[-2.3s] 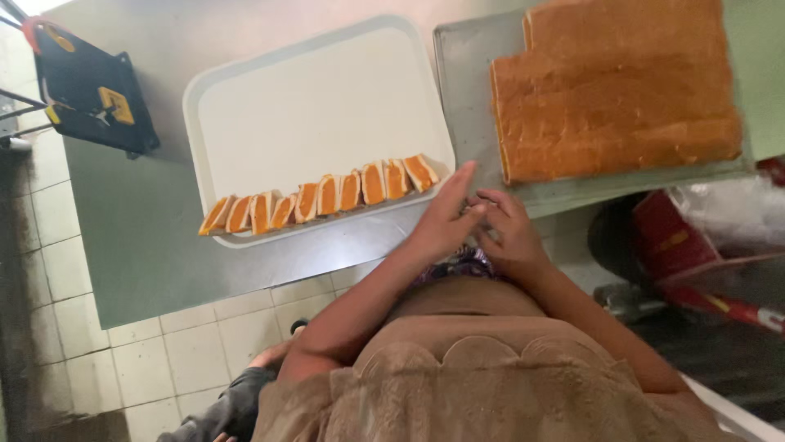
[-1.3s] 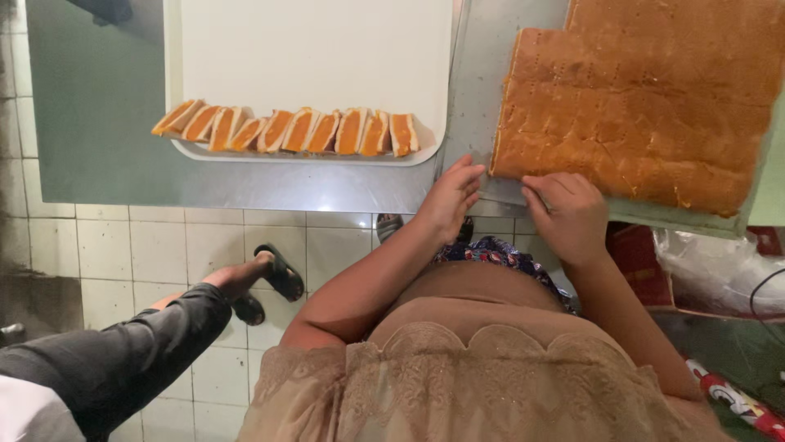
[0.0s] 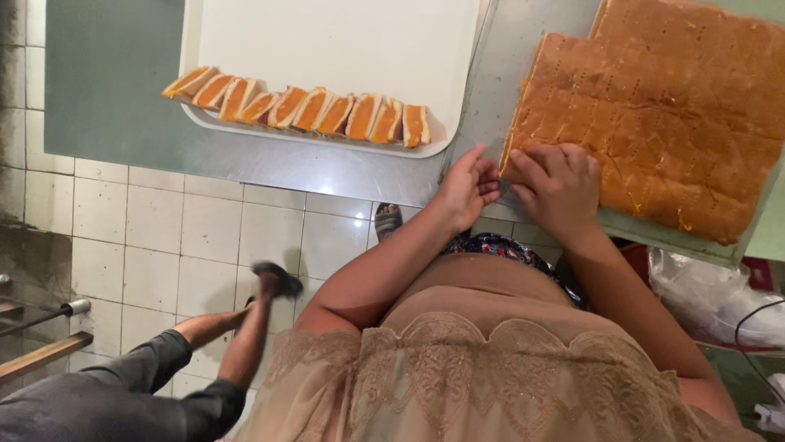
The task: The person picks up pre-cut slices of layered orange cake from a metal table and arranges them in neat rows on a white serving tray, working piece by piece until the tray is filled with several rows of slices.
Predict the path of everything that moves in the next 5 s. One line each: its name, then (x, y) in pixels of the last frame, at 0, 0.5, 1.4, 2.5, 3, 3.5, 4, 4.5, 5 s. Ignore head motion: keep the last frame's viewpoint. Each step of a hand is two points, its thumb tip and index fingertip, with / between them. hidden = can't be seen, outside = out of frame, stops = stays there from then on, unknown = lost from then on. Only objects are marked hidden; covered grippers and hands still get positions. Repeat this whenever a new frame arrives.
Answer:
triangular orange cake slice: (513, 168) (508, 171) (495, 143) (478, 114) (472, 124) (457, 109) (459, 118) (435, 125) (435, 125)
left hand: (478, 148)/(500, 162) (474, 153)/(487, 158) (501, 159)/(474, 108) (476, 178)/(483, 157) (475, 173)/(476, 154) (531, 111)/(521, 124) (523, 117)/(514, 129) (524, 115)/(516, 123) (534, 152)/(532, 151)
right hand: (516, 188)/(513, 155) (510, 187)/(513, 163) (519, 164)/(509, 124) (484, 155)/(525, 120) (493, 177)/(521, 134) (495, 149)/(537, 107) (482, 159)/(521, 120) (494, 144)/(527, 127) (539, 195)/(563, 179)

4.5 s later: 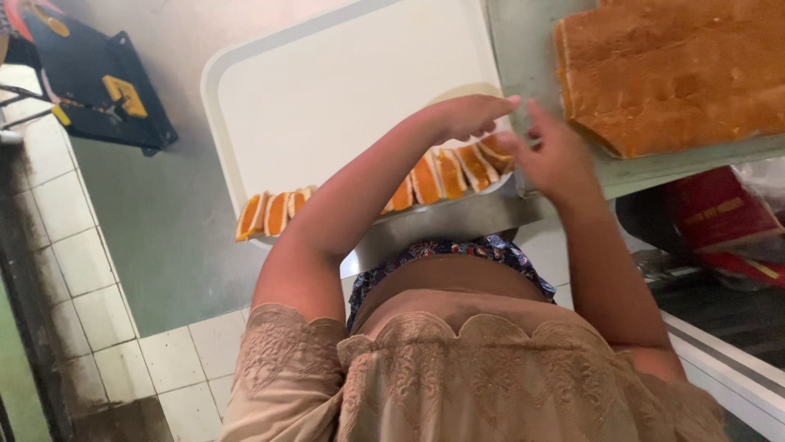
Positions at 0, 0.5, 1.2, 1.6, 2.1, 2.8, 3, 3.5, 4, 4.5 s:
triangular orange cake slice: hidden hidden hidden hidden hidden hidden hidden hidden (521, 62) (535, 44)
left hand: (517, 99)/(509, 108) (542, 126)/(535, 125) (493, 117)/(501, 114) (508, 70)/(468, 65) (514, 57)/(502, 61) (497, 52)/(475, 38) (502, 44)/(490, 46) (504, 39)/(498, 35) (530, 88)/(481, 16) (520, 84)/outside
right hand: (508, 138)/(529, 109) (568, 162)/(585, 138) (518, 43)/(508, 22) (480, 35)/(507, 30) (492, 30)/(488, 27) (510, 78)/(490, 60) (509, 77)/(492, 63) (539, 66)/(498, 66) (549, 81)/(517, 64) (554, 65)/(535, 34)

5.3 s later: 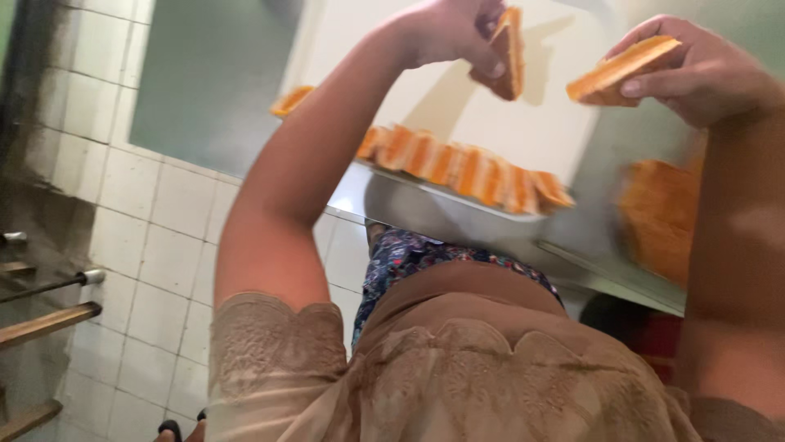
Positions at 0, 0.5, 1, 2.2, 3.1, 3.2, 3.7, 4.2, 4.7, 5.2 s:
triangular orange cake slice: (503, 55) (351, 68) (369, 92) (344, 82) (347, 77) (351, 78) (349, 76) (332, 73) stops
triangular orange cake slice: (623, 71) (406, 77) (391, 92) (376, 86) (376, 89) (379, 91) (374, 91) (352, 87) stops
left hand: (483, 82)/outside (366, 93)/(424, 40) (389, 129)/(406, 108) (369, 126)/(405, 116) (385, 137)/(390, 80) (389, 131)/(397, 77) (381, 124)/(391, 88) (356, 102)/(359, 60) (634, 181)/(647, 160) (620, 166)/(623, 150)
right hand: (627, 90)/(622, 58) (430, 103)/(458, 77) (425, 131)/(456, 102) (408, 128)/(439, 109) (431, 146)/(442, 96) (435, 137)/(446, 94) (421, 142)/(441, 93) (416, 124)/(436, 73) (593, 238)/(603, 230) (654, 198)/(659, 175)

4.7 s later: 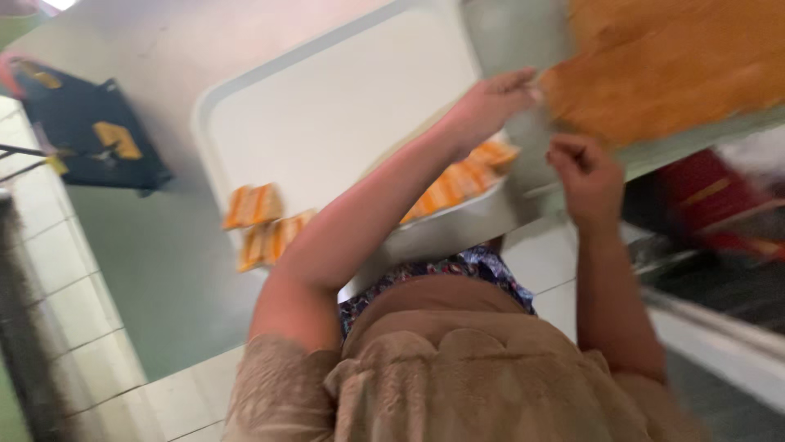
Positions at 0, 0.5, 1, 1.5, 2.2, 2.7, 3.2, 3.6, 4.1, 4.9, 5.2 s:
triangular orange cake slice: hidden (561, 96) hidden hidden (537, 118) (542, 106) (552, 81) (556, 73) (418, 92) (335, 195) (344, 188)
triangular orange cake slice: hidden (540, 116) hidden hidden (532, 130) (529, 112) (529, 94) (547, 94) (331, 155) (247, 209) (246, 215)
left hand: (538, 93)/(535, 69) (523, 86)/(515, 73) (519, 144)/(491, 115) (525, 142)/(495, 118) (526, 134)/(492, 117) (540, 131)/(484, 106) (532, 96)/(520, 86) (542, 93)/(527, 101) (349, 144)/(338, 113) (282, 200)/(283, 173) (285, 204)/(285, 178)
right hand: (550, 156)/(552, 144) (566, 90)/(553, 71) (524, 113)/(487, 116) (531, 108)/(507, 116) (531, 110)/(511, 119) (548, 124)/(490, 99) (531, 74)/(491, 51) (568, 49)/(517, 53) (449, 75)/(424, 75) (395, 168)/(364, 176) (405, 164)/(374, 161)

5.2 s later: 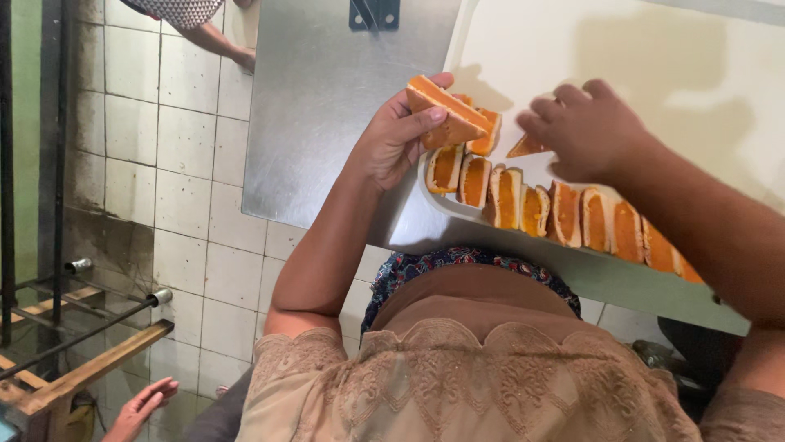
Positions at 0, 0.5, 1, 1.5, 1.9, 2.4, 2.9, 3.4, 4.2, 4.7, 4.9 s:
triangular orange cake slice: (527, 145) (537, 131) (523, 134) stops
triangular orange cake slice: (446, 114) (480, 106) (498, 114) (575, 143) (545, 146) (553, 91) stops
triangular orange cake slice: outside outside outside outside outside outside outside (706, 234) (748, 231) (629, 119) (568, 94)
left hand: (441, 112)/(449, 80) (474, 97)/(481, 70) (491, 111)/(496, 78) (552, 77)/(534, 31) (532, 117)/(536, 76) (515, 127)/(533, 102) (690, 197)/(723, 170) (675, 210)/(662, 199) (710, 203)/(680, 204) (582, 45)/(576, 29) (543, 63)/(540, 49)
right hand: (562, 150)/(532, 123) (538, 149)/(541, 124) (510, 184)/(539, 104) (556, 161)/(600, 105) (540, 131)/(567, 95) (569, 129)/(560, 119) unknown

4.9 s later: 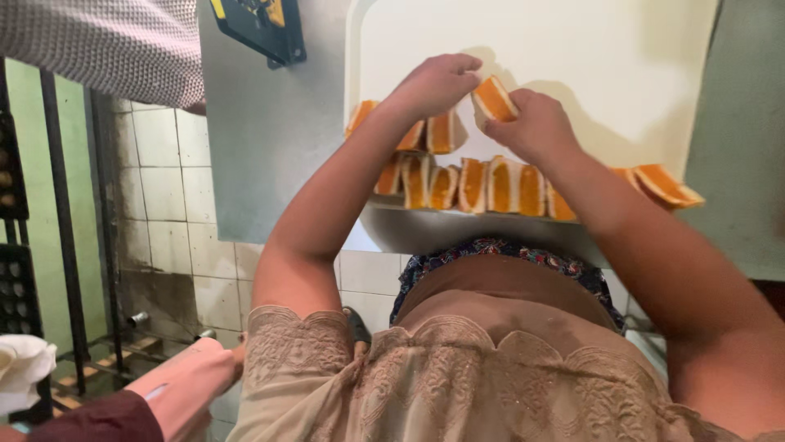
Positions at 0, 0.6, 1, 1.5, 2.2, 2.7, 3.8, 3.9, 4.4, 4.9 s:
triangular orange cake slice: hidden hidden hidden hidden outside outside outside outside outside (546, 110)
left hand: (478, 73)/(478, 60) (526, 65)/(514, 73) (521, 71)/(509, 76) (547, 49)/(533, 50) outside (773, 190)/(725, 169) outside outside outside (469, 83)/(458, 34)
right hand: (486, 127)/(507, 117) (515, 105)/(520, 96) (524, 90)/(516, 91) (585, 71)/(585, 55) outside outside outside outside outside (576, 101)/(543, 90)

